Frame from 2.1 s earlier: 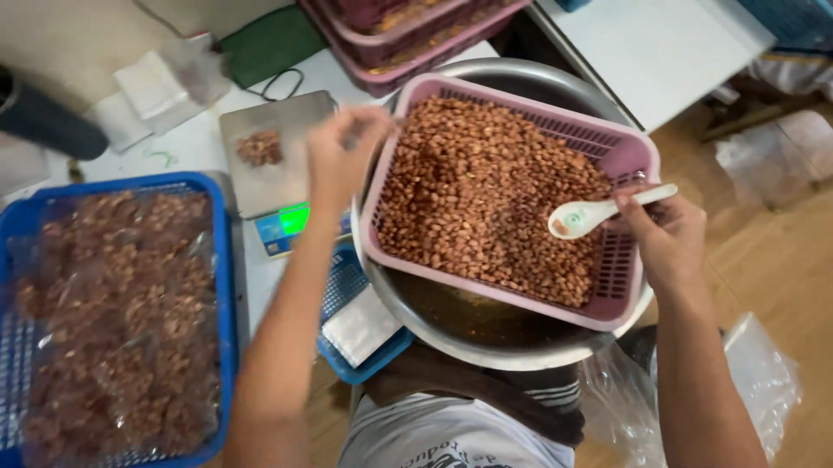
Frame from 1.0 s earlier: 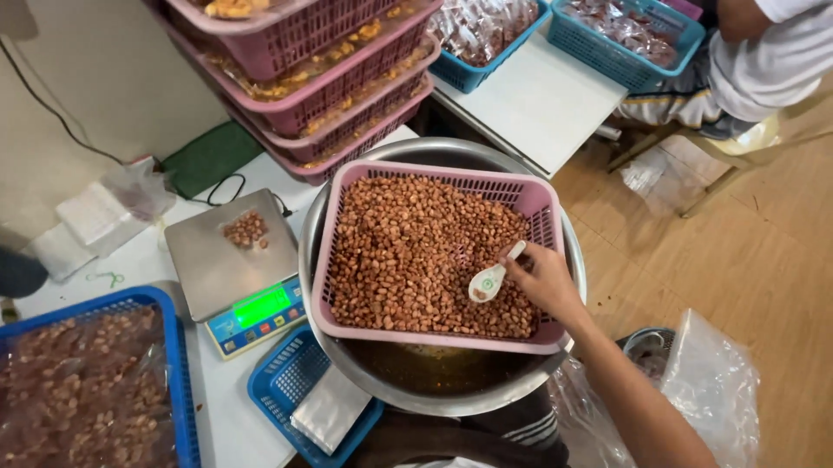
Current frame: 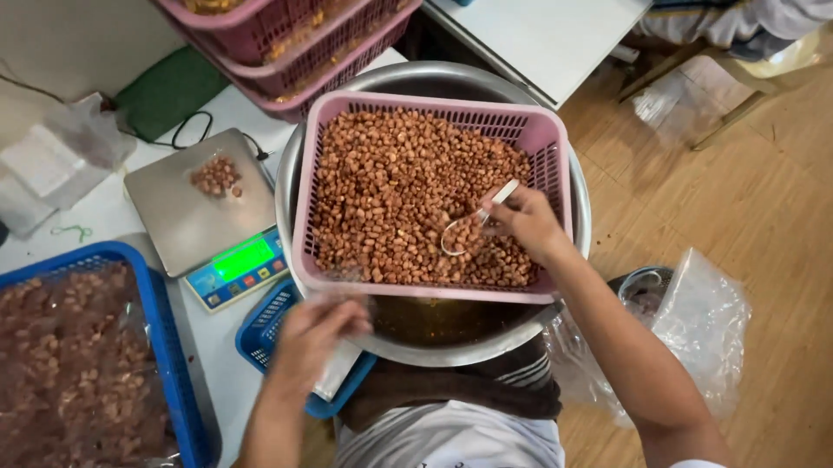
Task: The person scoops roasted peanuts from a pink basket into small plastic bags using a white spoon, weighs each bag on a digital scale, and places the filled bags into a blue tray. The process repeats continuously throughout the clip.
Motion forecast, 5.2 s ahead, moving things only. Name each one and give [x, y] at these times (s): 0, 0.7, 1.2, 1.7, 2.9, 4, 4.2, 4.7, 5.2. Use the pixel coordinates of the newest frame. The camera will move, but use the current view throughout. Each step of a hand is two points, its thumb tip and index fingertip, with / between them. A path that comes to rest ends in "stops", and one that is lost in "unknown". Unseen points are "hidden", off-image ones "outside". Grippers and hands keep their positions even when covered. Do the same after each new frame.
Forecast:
white plastic spoon: [476, 220] [472, 194] [503, 191] [489, 215] [469, 193] [453, 205] [485, 178] [484, 213] [472, 228]
small clear bag of peanuts: [341, 289] [446, 230] [397, 214] [152, 208] [156, 206] [156, 206] [156, 206] [156, 206] [139, 237]
small clear bag of peanuts: hidden hidden hidden hidden hidden [434, 238] [442, 228] [254, 168] [215, 187]
left hand: [349, 305]/[349, 289] [455, 247]/[452, 225] [399, 208]/[402, 204] [218, 200]/[195, 184] [290, 332]/[291, 332] [444, 246]/[443, 224] [447, 244]/[444, 215] [252, 166]/[249, 159] [131, 238]/[131, 235]
right hand: [486, 204]/[482, 207] [475, 193]/[469, 189] [507, 182]/[511, 178] [495, 204]/[501, 200] [468, 188]/[466, 186] [459, 207]/[452, 204] [492, 181]/[487, 183] [486, 203]/[487, 202] [476, 220]/[477, 211]

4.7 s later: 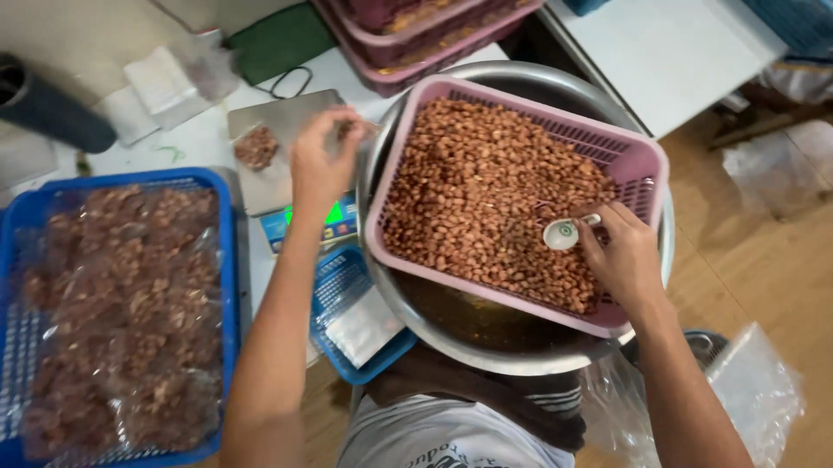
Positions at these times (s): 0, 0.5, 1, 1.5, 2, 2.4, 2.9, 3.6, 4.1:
white plastic spoon: [571, 230] [552, 242] [563, 245] [571, 224] [558, 227] [548, 210] [607, 187] [540, 240] [567, 228]
small clear bag of peanuts: [255, 147] [241, 172] [86, 425] hidden hidden hidden hidden hidden hidden
small clear bag of peanuts: [357, 133] [307, 142] [307, 142] [307, 142] [307, 142] [307, 142] [307, 142] [307, 142] [342, 145]
small clear bag of peanuts: hidden hidden hidden hidden [413, 256] [495, 252] [526, 236] [365, 184] [271, 154]
left hand: [363, 130]/[361, 123] [234, 171]/[233, 168] [106, 439]/[93, 434] [362, 309]/[346, 300] [426, 272]/[432, 267] [507, 262]/[502, 243] [534, 251]/[533, 225] [297, 176]/[292, 150] [351, 158]/[336, 141]
right hand: [576, 221]/[578, 220] [560, 235]/[563, 227] [574, 234]/[576, 231] [574, 215]/[578, 216] [563, 215]/[564, 207] [556, 208]/[557, 203] [627, 176]/[629, 169] [547, 228]/[546, 221] [579, 217]/[578, 209]

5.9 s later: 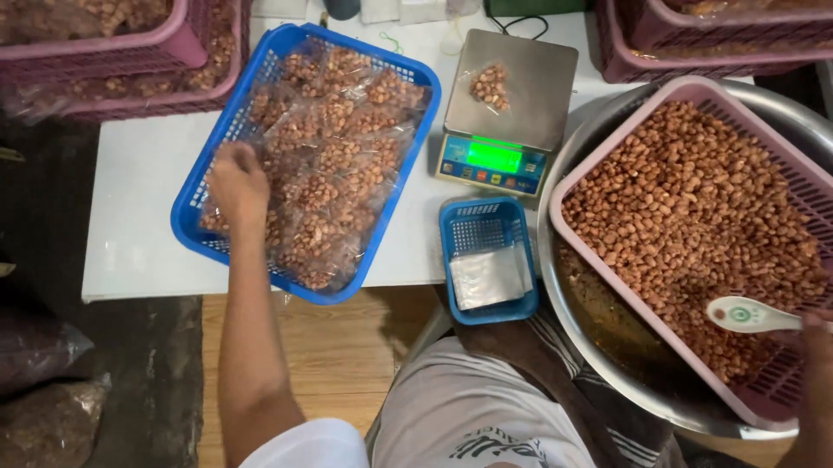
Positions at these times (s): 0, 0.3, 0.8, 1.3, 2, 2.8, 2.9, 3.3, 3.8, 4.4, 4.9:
white plastic spoon: [768, 317] [779, 288] [746, 282] [814, 279] outside [758, 302] [756, 308] [755, 319] [743, 303] outside outside
small clear bag of peanuts: [489, 86] [489, 86] [489, 86] [489, 86] [489, 86] [484, 94] [469, 109] [304, 164] hidden hidden hidden
small clear bag of peanuts: hidden hidden hidden [646, 245] [712, 274] [537, 90] stops
small clear bag of peanuts: hidden hidden hidden hidden hidden hidden hidden hidden hidden [687, 273] [731, 279]
left hand: [246, 153]/[253, 148] [399, 195]/[400, 173] [498, 236]/[494, 237] [667, 262]/[661, 260] [743, 285]/[756, 270] [487, 88]/[485, 84] [461, 83]/[461, 78] [330, 177]/[327, 163] [491, 260]/[480, 255] [701, 285]/[687, 280] [737, 290]/[752, 271]
right hand: [805, 312]/[810, 311] [815, 276]/[818, 286] [745, 282]/[743, 276] outside outside [782, 306]/[792, 306] [777, 307]/[792, 315] [783, 320]/[792, 320] [734, 306]/[742, 304] outside outside

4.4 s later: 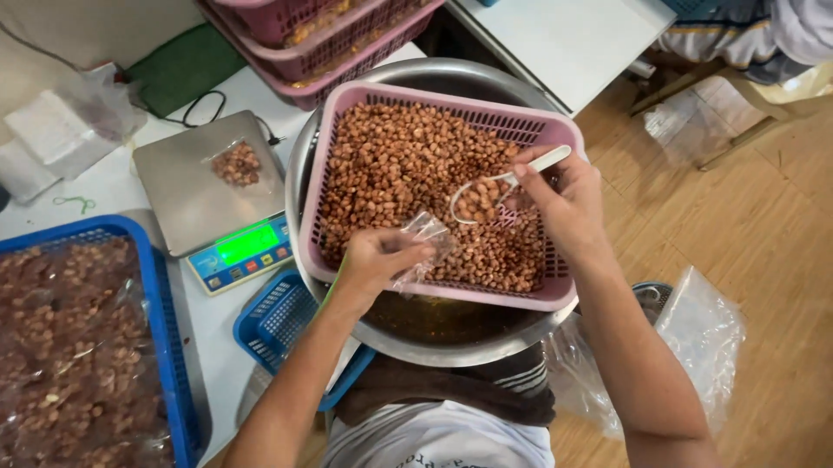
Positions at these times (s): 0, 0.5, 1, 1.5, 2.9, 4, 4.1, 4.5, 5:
white plastic spoon: [508, 181] [509, 180] [497, 220] [486, 215] [475, 194] [530, 215] [521, 216] [513, 205] [485, 223]
small clear bag of peanuts: [236, 164] [236, 164] [236, 164] [242, 178] [439, 262] [92, 360] [93, 342] hidden hidden
small clear bag of peanuts: [422, 247] [455, 226] [188, 164] [178, 185] stops
left hand: [430, 254]/[424, 254] [461, 234]/[461, 213] [210, 149]/[208, 150] [209, 170]/[211, 162] [441, 285]/[439, 238] [93, 371]/[101, 362] [95, 371]/[95, 352] [216, 317]/[187, 308] [274, 318]/[286, 311]
right hand: [511, 169]/[513, 161] [518, 186]/[514, 185] [499, 212]/[497, 209] [493, 203]/[491, 200] [479, 178]/[480, 167] [534, 199]/[537, 196] [528, 206]/[530, 200] [521, 183]/[529, 187] [478, 223]/[482, 216]

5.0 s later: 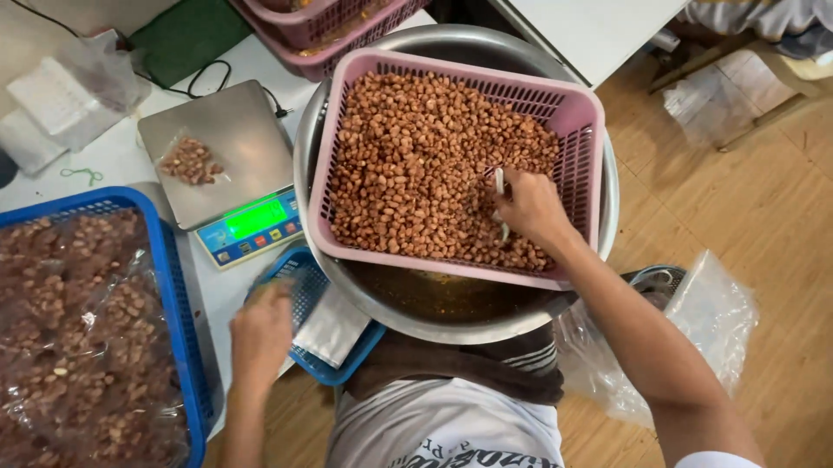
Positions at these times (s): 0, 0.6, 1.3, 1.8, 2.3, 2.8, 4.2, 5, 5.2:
white plastic spoon: [501, 205] [489, 181] [523, 143] [534, 170] [525, 186] [527, 165] [501, 161] [495, 202] [501, 200]
small clear bag of peanuts: [190, 161] [190, 161] [190, 161] [190, 161] [173, 193] hidden hidden hidden hidden
small clear bag of peanuts: hidden [412, 228] [468, 201] [271, 128] [239, 135] [239, 135] [239, 135] [239, 135] [223, 157]
small clear bag of peanuts: hidden hidden hidden hidden hidden hidden [467, 198] [168, 156] [171, 155]
left hand: [286, 297]/[298, 291] [427, 231]/[420, 223] [477, 217]/[473, 184] [276, 125]/[274, 121] [120, 187]/[119, 180] [268, 295]/[246, 269] [472, 220]/[468, 179] [236, 156]/[226, 146] [190, 145]/[195, 143]
right hand: [494, 205]/[498, 198] [498, 171]/[498, 164] [530, 136]/[530, 126] [544, 156]/[545, 149] [533, 176]/[540, 167] [537, 150]/[541, 148] [509, 164]/[502, 165] [498, 191]/[501, 188] [507, 190]/[506, 182]

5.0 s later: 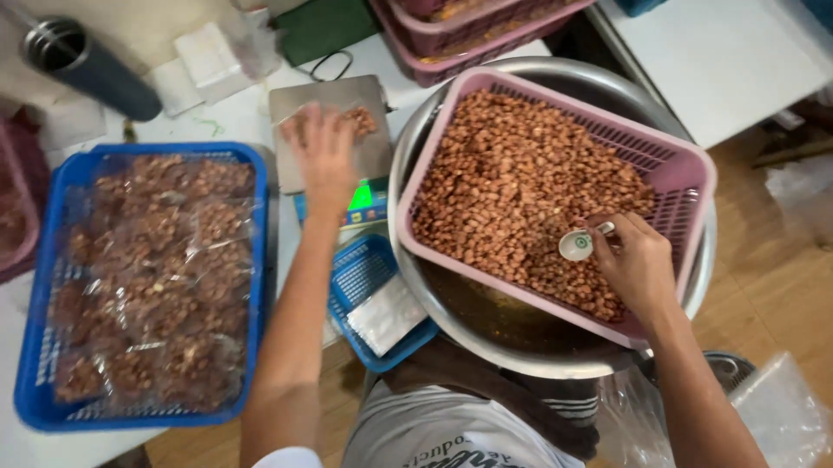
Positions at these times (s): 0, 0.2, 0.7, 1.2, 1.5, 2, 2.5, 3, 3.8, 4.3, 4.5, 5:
white plastic spoon: [584, 241] [591, 241] [613, 222] [584, 219] [569, 246] [569, 233] [587, 198] [661, 188] [574, 244] [585, 243] [632, 220] [650, 221]
small clear bag of peanuts: [358, 122] [339, 139] hidden hidden hidden hidden hidden hidden hidden hidden hidden hidden
small clear bag of peanuts: [297, 127] [300, 127] [307, 127] [307, 127] [307, 127] [307, 127] [307, 127] [307, 127] [296, 140] [469, 193] [524, 246] [520, 248]
small clear bag of peanuts: hidden hidden hidden hidden [399, 247] [488, 226] [534, 228] [544, 226] [351, 125] stops
left hand: [350, 140]/[346, 130] [320, 123]/[324, 121] [319, 210]/[304, 198] [361, 286]/[360, 286] [397, 259]/[405, 241] [498, 245]/[492, 232] [539, 246]/[534, 225] [541, 218]/[540, 215] [291, 129]/[290, 129] [486, 237]/[489, 194] [519, 272]/[534, 225] [515, 250]/[517, 244]
right hand: [591, 231]/[595, 229] [601, 232]/[601, 224] [634, 207]/[641, 220] [585, 212]/[586, 214] [570, 239]/[569, 234] [567, 227]/[568, 223] [596, 198]/[589, 190] [673, 182]/[677, 182] [586, 231]/[585, 223] [598, 238]/[597, 228] [646, 216]/[648, 207] [674, 210]/[682, 205]

